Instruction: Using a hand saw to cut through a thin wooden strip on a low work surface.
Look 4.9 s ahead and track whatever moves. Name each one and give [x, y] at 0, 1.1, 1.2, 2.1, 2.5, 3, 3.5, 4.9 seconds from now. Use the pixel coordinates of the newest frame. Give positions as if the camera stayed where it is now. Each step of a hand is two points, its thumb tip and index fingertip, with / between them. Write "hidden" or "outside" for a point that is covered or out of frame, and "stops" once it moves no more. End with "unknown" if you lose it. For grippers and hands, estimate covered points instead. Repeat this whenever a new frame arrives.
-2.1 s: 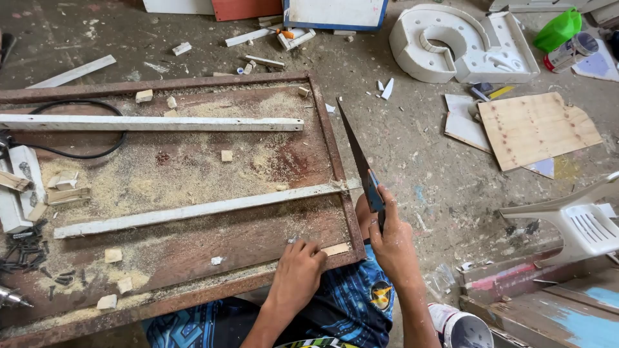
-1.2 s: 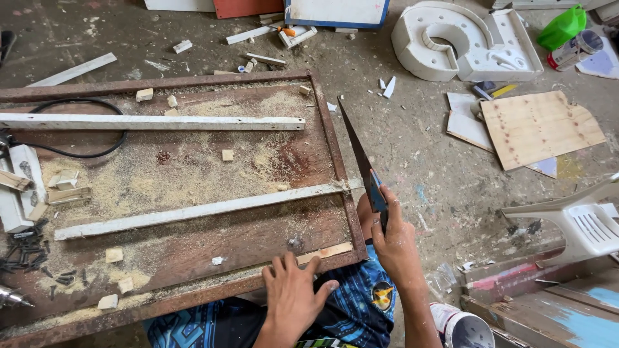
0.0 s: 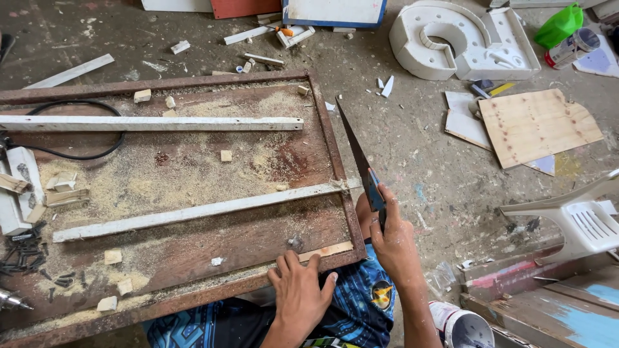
hand saw with blue handle: [363, 170] [364, 170] [366, 171] [380, 220] [393, 249] [406, 249] [411, 231] [377, 200]
left hand: [333, 273]/[314, 257] [332, 214]/[317, 200] [336, 193]/[323, 179] [339, 182]/[319, 180] [341, 183]/[325, 177] [342, 189]/[323, 184] [342, 190]/[322, 185] [339, 188]/[319, 176]
right hand: [376, 224]/[383, 186] [377, 223]/[383, 187] [378, 224]/[384, 187] [392, 283]/[402, 249] [415, 321]/[424, 291] [435, 314]/[442, 270] [441, 282]/[441, 236] [389, 250]/[395, 213]

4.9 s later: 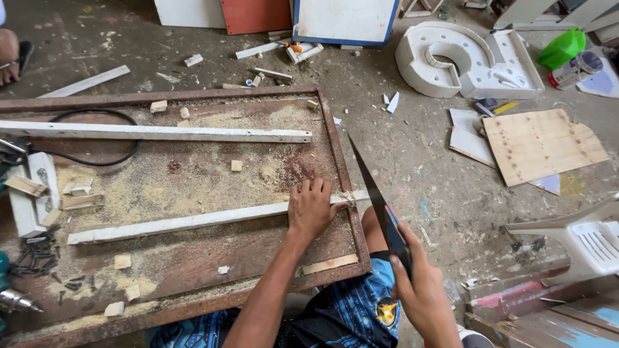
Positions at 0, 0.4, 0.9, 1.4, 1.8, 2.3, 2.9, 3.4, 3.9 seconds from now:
hand saw with blue handle: [383, 213] [428, 256] [444, 255] [393, 197] [374, 186] [379, 210] [440, 247] [370, 181] [387, 210]
right hand: [395, 262]/[401, 226] [463, 319]/[475, 271] [509, 315]/[501, 262] [422, 216]/[416, 199] [392, 205]/[388, 181] [387, 266]/[403, 231] [507, 300]/[498, 262] [393, 201]/[393, 172] [403, 265]/[414, 227]

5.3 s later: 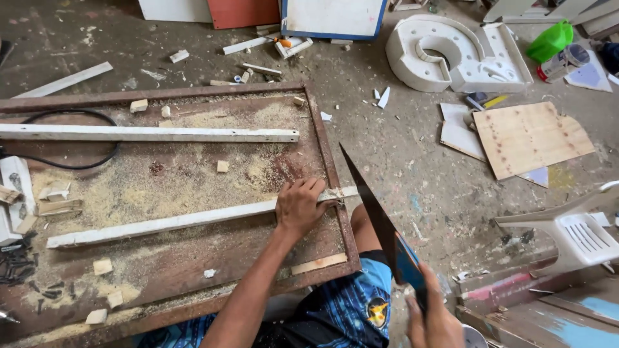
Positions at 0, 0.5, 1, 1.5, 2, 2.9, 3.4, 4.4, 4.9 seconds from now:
hand saw with blue handle: [387, 237] [360, 176] [360, 176] [371, 211] [381, 232] [368, 211] [385, 245] [365, 214] [382, 245]
right hand: [413, 304]/[426, 267] [379, 211]/[382, 181] [367, 225]/[382, 194] [377, 276]/[396, 247] [408, 297]/[418, 260] [376, 282]/[390, 249] [400, 306]/[406, 267] [370, 278]/[386, 243] unknown

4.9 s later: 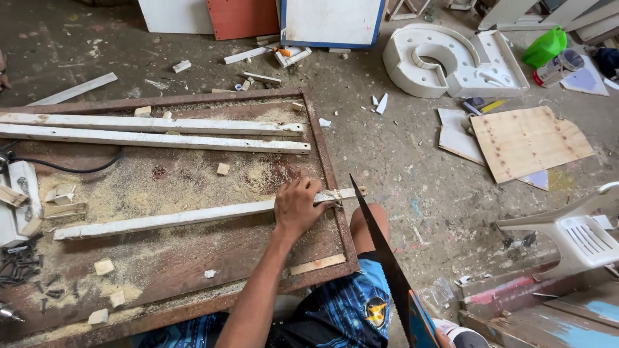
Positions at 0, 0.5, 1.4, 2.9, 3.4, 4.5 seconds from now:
hand saw with blue handle: [379, 245] [394, 271] [367, 224] [371, 222] stops
left hand: [331, 199]/[315, 195] [314, 187]/[311, 200] [310, 177]/[311, 193] stops

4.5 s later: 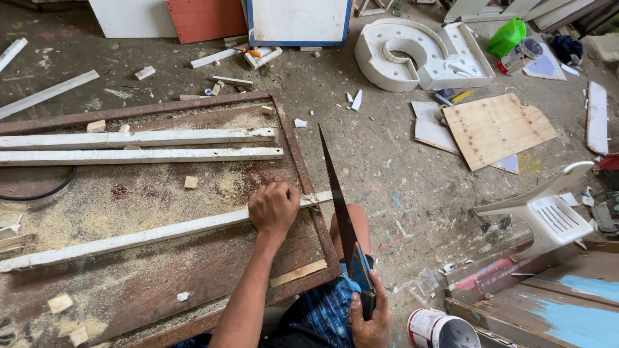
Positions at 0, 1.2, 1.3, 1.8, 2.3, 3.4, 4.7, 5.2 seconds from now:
hand saw with blue handle: [347, 227] [347, 228] [347, 228] [347, 228] [348, 231] [367, 255] [343, 222] [338, 204]
left hand: [286, 186]/[284, 201] [286, 186]/[285, 200] [287, 186]/[285, 200] [287, 186]/[285, 201] [286, 186]/[285, 200] [289, 187]/[284, 197] [316, 203]/[288, 198] [316, 210]/[293, 206]
right hand: [354, 298]/[372, 272] [354, 298]/[372, 273] [354, 299]/[372, 273] [354, 298]/[372, 272] [358, 294]/[369, 283] [399, 319]/[396, 310] [358, 280]/[359, 277] unknown

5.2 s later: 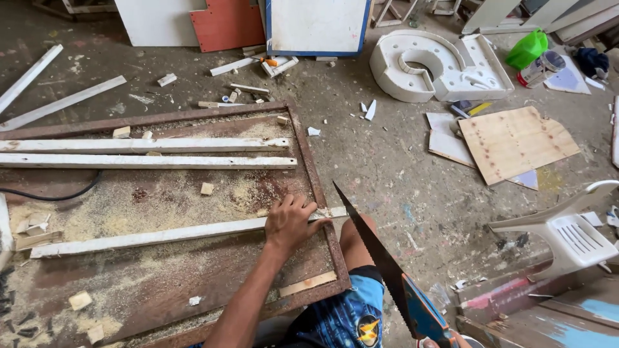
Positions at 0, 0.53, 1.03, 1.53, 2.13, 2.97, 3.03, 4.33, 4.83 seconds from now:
hand saw with blue handle: [353, 214] [348, 192] [357, 224] [388, 281] [349, 201] stops
left hand: [331, 219]/[308, 215] [330, 218]/[303, 214] [329, 215]/[310, 205] [326, 217]/[307, 213] [328, 220]/[310, 206] [230, 208]/[225, 221] [232, 211]/[227, 220] stops

